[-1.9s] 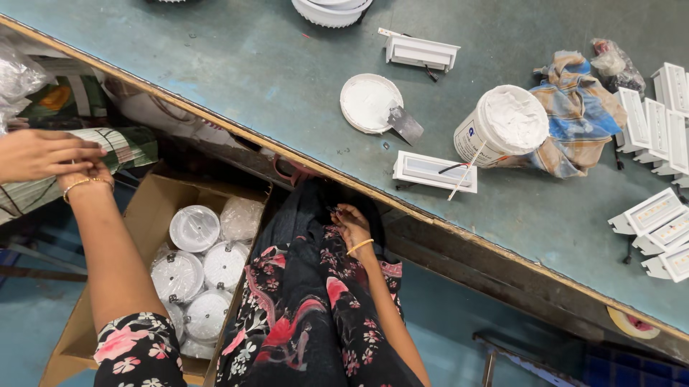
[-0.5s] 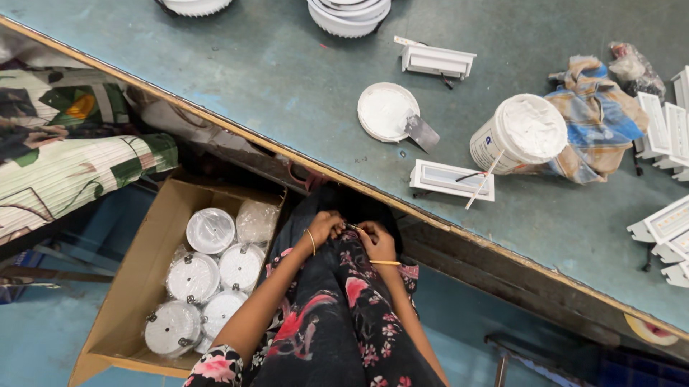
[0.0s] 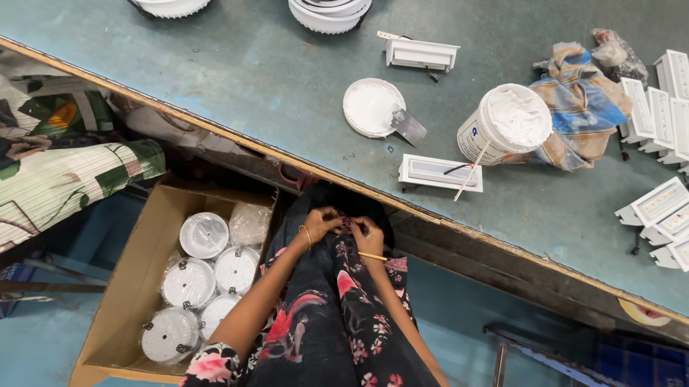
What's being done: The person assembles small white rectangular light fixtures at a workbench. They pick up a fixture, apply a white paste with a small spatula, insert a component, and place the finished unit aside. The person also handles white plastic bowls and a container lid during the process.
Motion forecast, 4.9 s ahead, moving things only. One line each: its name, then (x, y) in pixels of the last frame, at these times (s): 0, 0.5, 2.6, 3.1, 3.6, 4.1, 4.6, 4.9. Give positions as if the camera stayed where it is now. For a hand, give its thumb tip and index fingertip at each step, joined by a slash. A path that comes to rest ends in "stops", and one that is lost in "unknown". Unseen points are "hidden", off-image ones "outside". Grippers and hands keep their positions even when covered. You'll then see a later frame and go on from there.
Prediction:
small candy wrapper: (346, 223) (346, 220) hidden hidden hidden (352, 210) (348, 214) (345, 216)
small yellow candy: hidden hidden hidden hidden hidden (317, 209) (344, 223) hidden

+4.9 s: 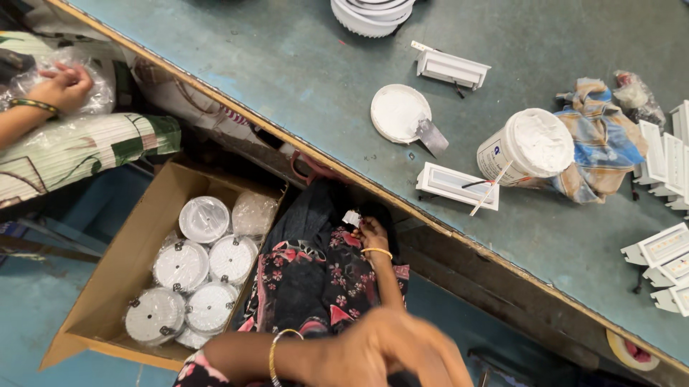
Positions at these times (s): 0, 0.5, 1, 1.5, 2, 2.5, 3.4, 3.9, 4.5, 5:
white LED strip: (491, 188) (491, 188) (491, 188) (491, 188) (491, 188) (491, 188) (485, 196) (468, 207) (480, 191) (464, 202)
left hand: outside (428, 352)/(451, 346) (343, 122)/(342, 117) (347, 125)/(345, 121) (346, 126)/(346, 122) (343, 128)/(344, 123) (441, 206)/(457, 176) (456, 202)/(462, 195) (571, 252)/(611, 240) unknown
right hand: (360, 217)/(359, 212) (361, 215)/(358, 213) (372, 185)/(370, 181) (394, 164)/(396, 162) (390, 167)/(394, 164) (389, 175)/(394, 170) (477, 203)/(486, 197) (465, 211)/(465, 202) (459, 208)/(461, 196) (465, 207)/(466, 199)

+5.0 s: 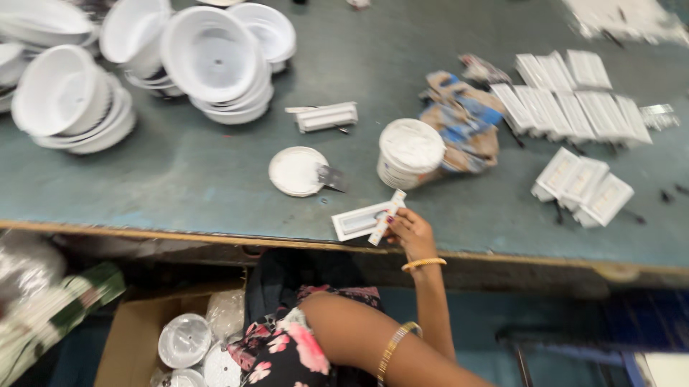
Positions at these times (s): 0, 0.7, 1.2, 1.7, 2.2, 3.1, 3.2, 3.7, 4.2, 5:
metal spatula blade: (332, 178) (332, 178) (332, 178) (339, 174) (338, 146) (427, 142) (426, 143) (423, 137) (433, 140) (449, 157)
white LED strip: (386, 217) (386, 217) (364, 221) (373, 210) (377, 208) (380, 205) stops
right hand: (391, 220)/(390, 212) (394, 212)/(401, 205) (358, 176)/(366, 158) (347, 176)/(354, 164) (349, 146)/(355, 142) (431, 145)/(426, 134) (430, 144)/(426, 132) (425, 137)/(429, 118) (439, 140)/(444, 129) (457, 158)/(451, 147)

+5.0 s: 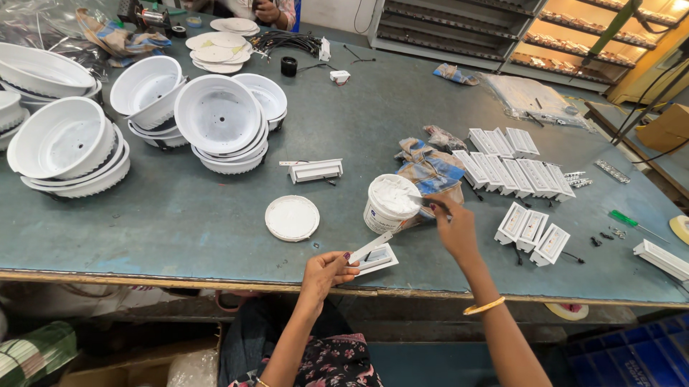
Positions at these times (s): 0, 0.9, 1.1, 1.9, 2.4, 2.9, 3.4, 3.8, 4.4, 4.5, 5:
metal spatula blade: (430, 205) (427, 211) (404, 240) (381, 257) (384, 256) (385, 254) (382, 250) (390, 244) stops
right hand: (435, 207)/(429, 197) (432, 216)/(427, 209) (415, 250)/(411, 237) (401, 275)/(383, 259) (405, 269)/(388, 255) (407, 269)/(390, 256) (404, 264)/(387, 251) (413, 260)/(396, 246) (418, 264)/(400, 250) stops

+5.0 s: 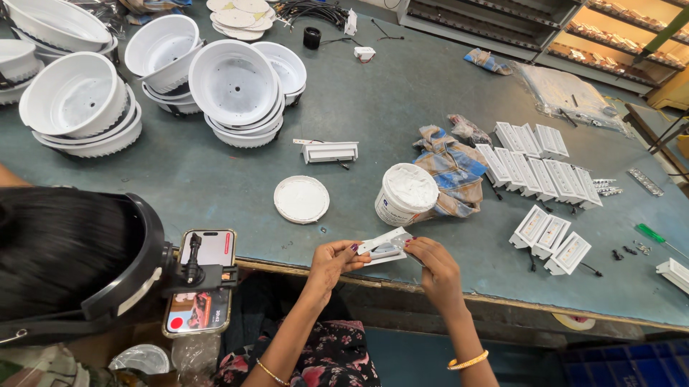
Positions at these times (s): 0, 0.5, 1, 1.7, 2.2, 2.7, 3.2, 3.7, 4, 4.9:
metal spatula blade: (401, 243) (383, 251) (377, 257) (386, 260) (378, 257) (381, 261) (382, 252) (379, 254) (378, 262) (385, 256)
left hand: (354, 243)/(364, 245) (355, 248)/(366, 249) (357, 250)/(366, 250) (358, 253)/(364, 256) (356, 250)/(354, 259) stops
right hand: (427, 261)/(410, 245) (406, 276)/(391, 257) (398, 278)/(381, 261) (409, 283)/(391, 266) (395, 279)/(383, 264) (402, 288)/(385, 269) (409, 276)/(391, 258) (408, 276)/(389, 259) (405, 283)/(386, 265) (413, 275)/(393, 259)

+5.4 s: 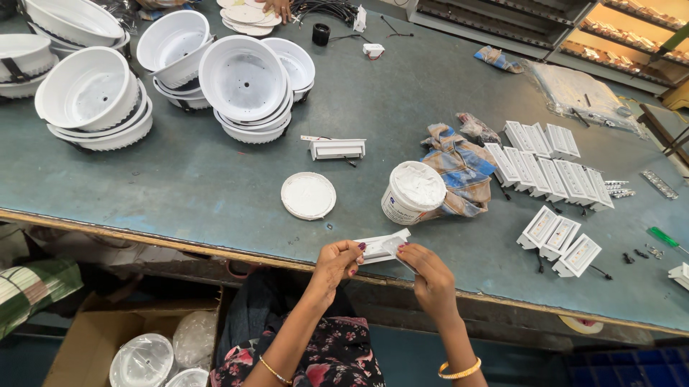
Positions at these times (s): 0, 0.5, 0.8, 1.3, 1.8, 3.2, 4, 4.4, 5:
metal spatula blade: (395, 248) (401, 240) (410, 247) (399, 244) (382, 251) (397, 249) (407, 246) (415, 244) (337, 182)
right hand: (421, 270)/(403, 252) (426, 261)/(409, 242) (431, 270)/(416, 252) (423, 264)/(408, 246) (406, 273)/(390, 256) (420, 275)/(404, 255) (425, 274)/(412, 252) (430, 265)/(423, 247) (340, 173)/(342, 170)

